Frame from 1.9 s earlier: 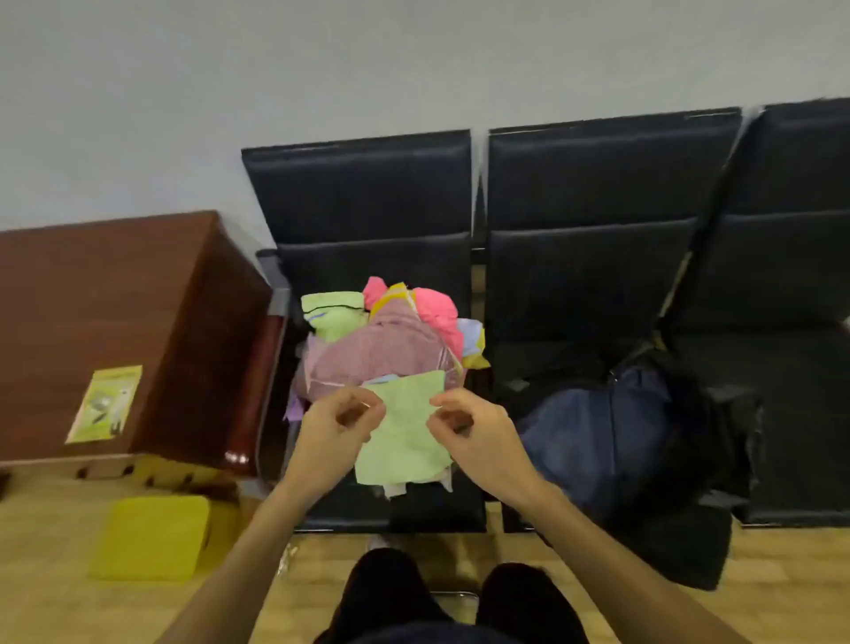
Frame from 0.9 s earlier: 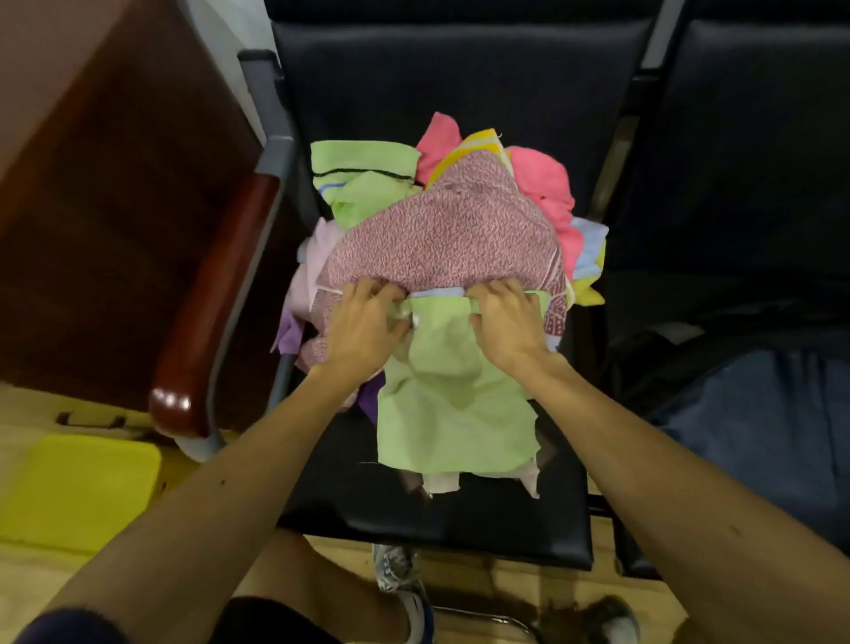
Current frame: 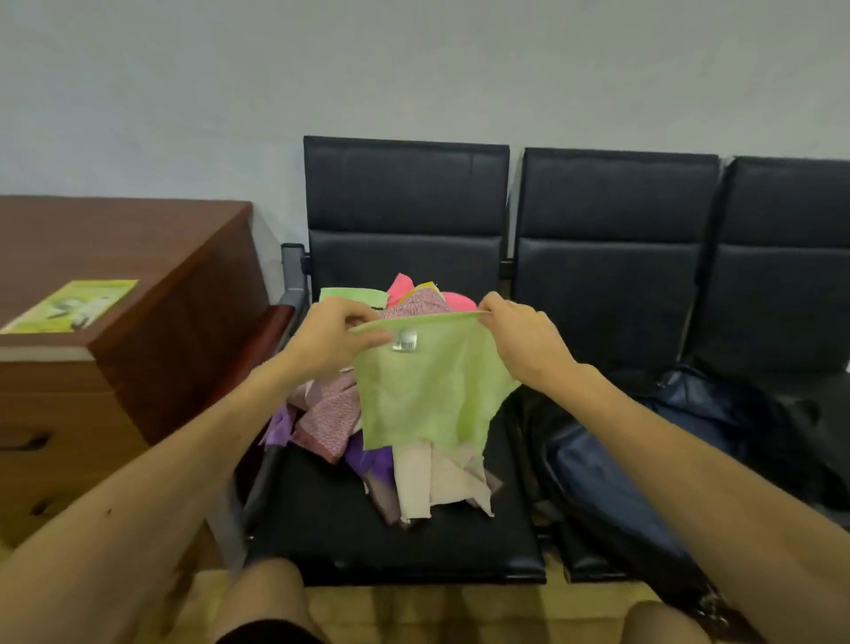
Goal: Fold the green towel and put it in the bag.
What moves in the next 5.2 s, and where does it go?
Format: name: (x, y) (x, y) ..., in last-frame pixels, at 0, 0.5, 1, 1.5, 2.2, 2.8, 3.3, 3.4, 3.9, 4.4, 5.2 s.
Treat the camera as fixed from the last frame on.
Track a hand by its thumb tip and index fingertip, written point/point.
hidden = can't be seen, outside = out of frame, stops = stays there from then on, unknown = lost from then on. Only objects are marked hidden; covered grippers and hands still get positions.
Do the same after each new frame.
light green towel: (432, 378) (483, 452) (485, 489) (476, 526) (476, 508) (448, 520) (466, 486) (474, 477) (449, 526) (475, 526) (516, 368)
left hand: (391, 333)/(385, 335) (419, 319)/(414, 322) (405, 423)/(406, 425) (448, 456)/(460, 459) (510, 515)/(495, 468) (470, 463)/(479, 454) (452, 460)/(447, 453) (449, 449)/(448, 453) (453, 405)/(464, 418) (402, 437)/(457, 454) (465, 365)/(487, 329)
right hand: (482, 311)/(486, 313) (562, 401)/(586, 406) (554, 441)/(557, 458) (506, 457)/(523, 482) (490, 456)/(493, 471) (478, 489)/(497, 458) (500, 455)/(506, 460) (504, 450)/(509, 454) (469, 520)/(449, 510) (466, 466)/(453, 465) (555, 367)/(536, 345)

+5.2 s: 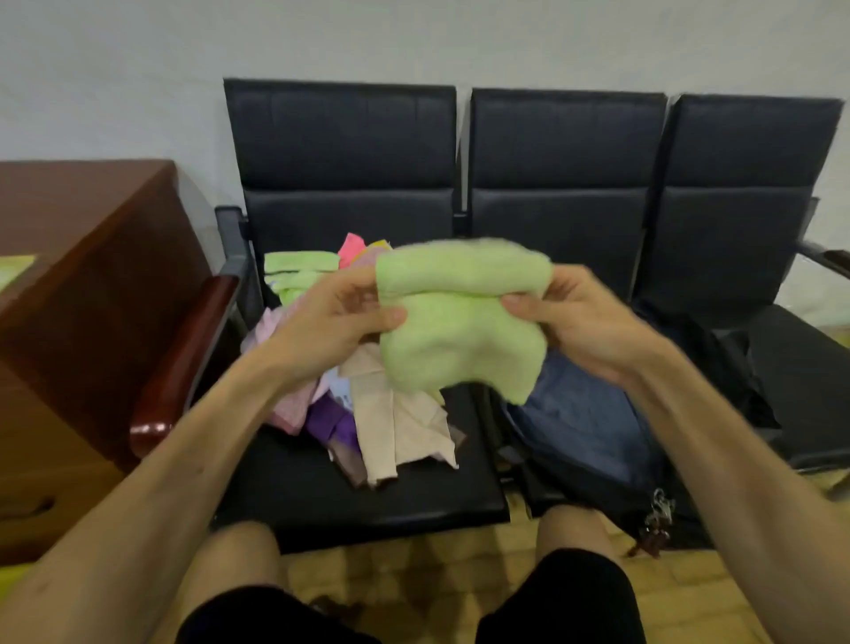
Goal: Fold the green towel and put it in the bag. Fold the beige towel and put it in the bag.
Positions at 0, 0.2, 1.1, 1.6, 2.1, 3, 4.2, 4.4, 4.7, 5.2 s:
light green towel: (462, 316) (480, 268) (488, 393) (478, 412) (461, 470) (470, 474) (613, 422) (613, 433) (610, 447) (610, 436)
left hand: (407, 317)/(428, 277) (403, 251)/(429, 240) (419, 314)/(449, 323) (396, 343)/(452, 362) (432, 451)/(442, 448) (421, 455)/(437, 466) (601, 429)/(609, 406) (608, 432)/(611, 413) (591, 441)/(595, 436) (596, 426)/(592, 415)
right hand: (497, 311)/(478, 290) (536, 251)/(516, 248) (547, 332)/(505, 340) (495, 383)/(482, 373) (485, 453)/(472, 434) (519, 451)/(517, 461) (637, 417)/(635, 410) (628, 431)/(625, 423) (636, 443)/(633, 439) (629, 426)/(624, 418)

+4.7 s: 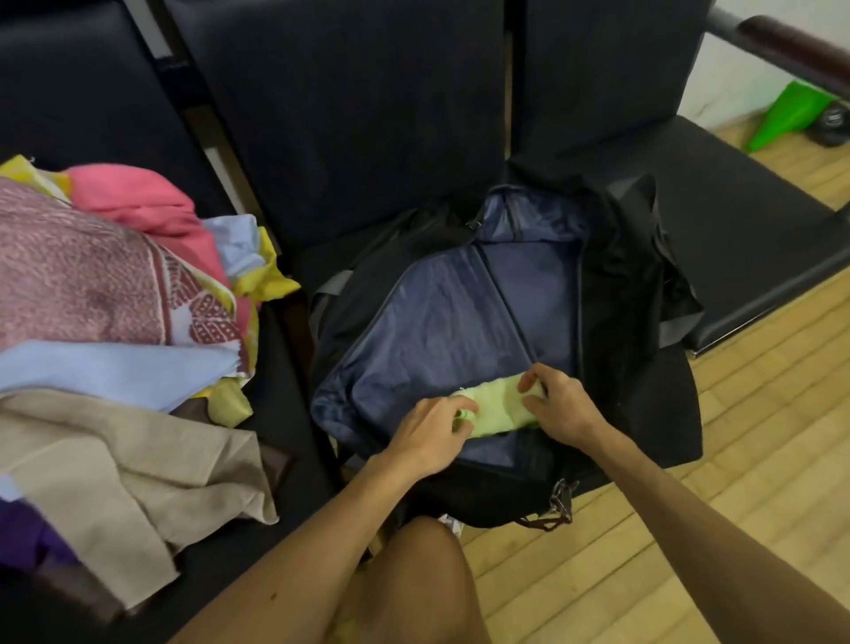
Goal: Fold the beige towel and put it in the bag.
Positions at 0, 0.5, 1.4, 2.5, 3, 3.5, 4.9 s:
beige towel: (126, 485) (126, 485) (126, 485) (122, 478) (65, 499) outside outside
left hand: (467, 417)/(475, 400) (466, 407)/(463, 384) (135, 604)/(144, 585) (118, 616)/(129, 571) (92, 601)/(98, 577) outside outside
right hand: (528, 394)/(524, 388) (513, 386)/(507, 370) (118, 616)/(127, 583) (139, 637)/(130, 580) (97, 622)/(57, 610) outside outside

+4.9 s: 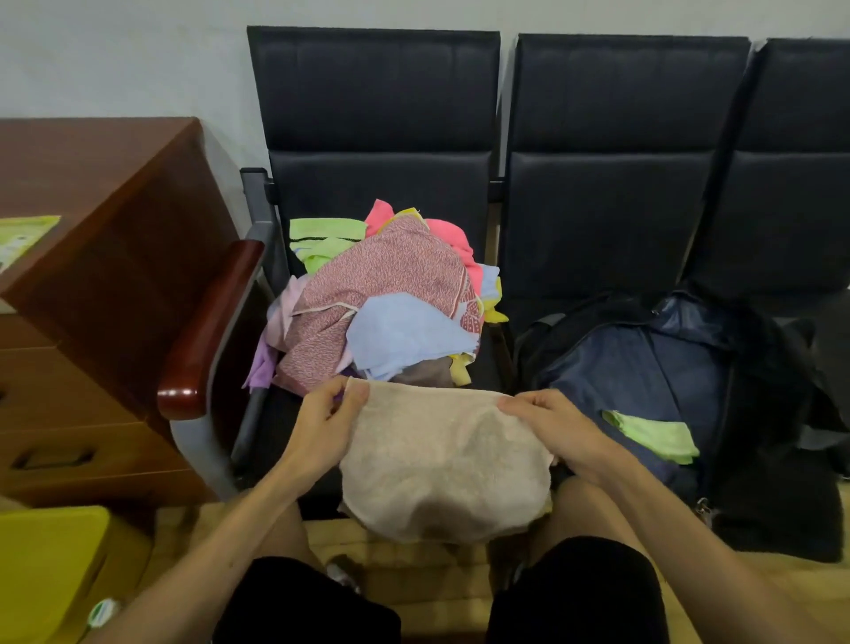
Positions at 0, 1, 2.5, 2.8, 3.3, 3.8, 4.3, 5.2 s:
beige towel: (445, 458) (445, 476) (426, 448) (441, 470) (449, 497) (453, 497) (452, 384) (460, 427)
left hand: (363, 383)/(372, 404) (461, 449)/(467, 429) (396, 368)/(408, 385) (384, 370)/(393, 385) (415, 426)/(436, 430) (419, 448)/(426, 437) (400, 395)/(418, 383) (403, 375)/(446, 364)
right hand: (495, 397)/(508, 426) (452, 410)/(443, 428) (470, 403)/(447, 401) (456, 442)/(438, 431) (468, 410)/(445, 428) (465, 452)/(455, 452) (511, 403)/(498, 405) (525, 382)/(505, 368)

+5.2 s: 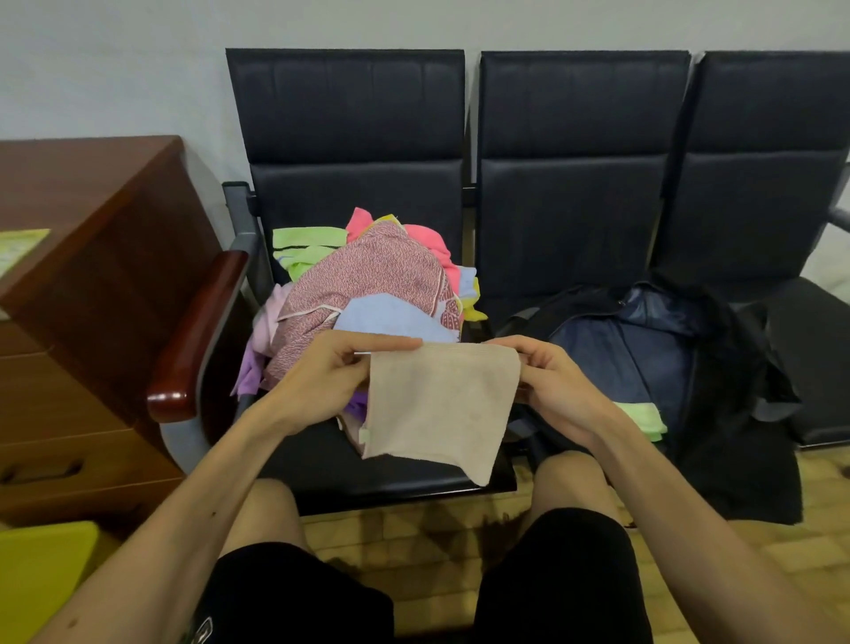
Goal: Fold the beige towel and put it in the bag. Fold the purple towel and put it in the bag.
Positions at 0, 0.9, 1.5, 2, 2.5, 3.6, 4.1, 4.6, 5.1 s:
beige towel: (438, 405) (441, 416) (447, 442) (455, 439) (508, 464) (633, 401) (626, 401) (636, 404) (636, 404)
left hand: (382, 357)/(420, 341) (366, 345)/(409, 351) (423, 427)/(430, 428) (418, 445)/(437, 426) (455, 439)/(470, 442) (612, 411)/(616, 390) (611, 413)/(607, 394) (490, 412)/(485, 416) (378, 422)/(378, 417)
right hand: (494, 358)/(476, 347) (464, 391)/(453, 379) (468, 439)/(461, 403) (488, 445)/(471, 414) (568, 425)/(543, 441) (652, 396)/(654, 392) (649, 403)/(652, 396) (536, 406)/(539, 400) (399, 435)/(386, 419)

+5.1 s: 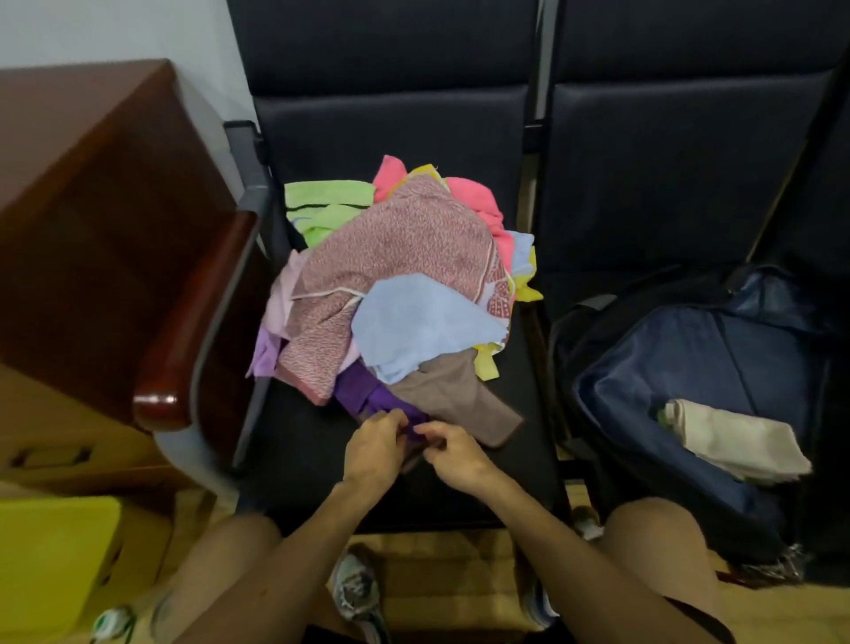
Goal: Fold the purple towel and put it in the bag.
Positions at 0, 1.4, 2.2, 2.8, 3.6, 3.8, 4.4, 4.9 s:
purple towel: (373, 396) (374, 363) (472, 423) (548, 454) (473, 475) (467, 485) (490, 557) (481, 574)
left hand: (405, 435)/(405, 427) (315, 214)/(310, 234) (437, 259)/(441, 230) (376, 402)/(365, 419) (323, 380)/(348, 393) (327, 388)/(336, 393) (483, 458)/(494, 462) (522, 487)/(537, 472)
right hand: (429, 455)/(414, 432) (378, 257)/(341, 212) (510, 100)/(492, 116) (730, 223)/(771, 250) (686, 424)/(672, 422) (673, 423)/(661, 431) (547, 468)/(535, 472) (527, 497)/(491, 483)

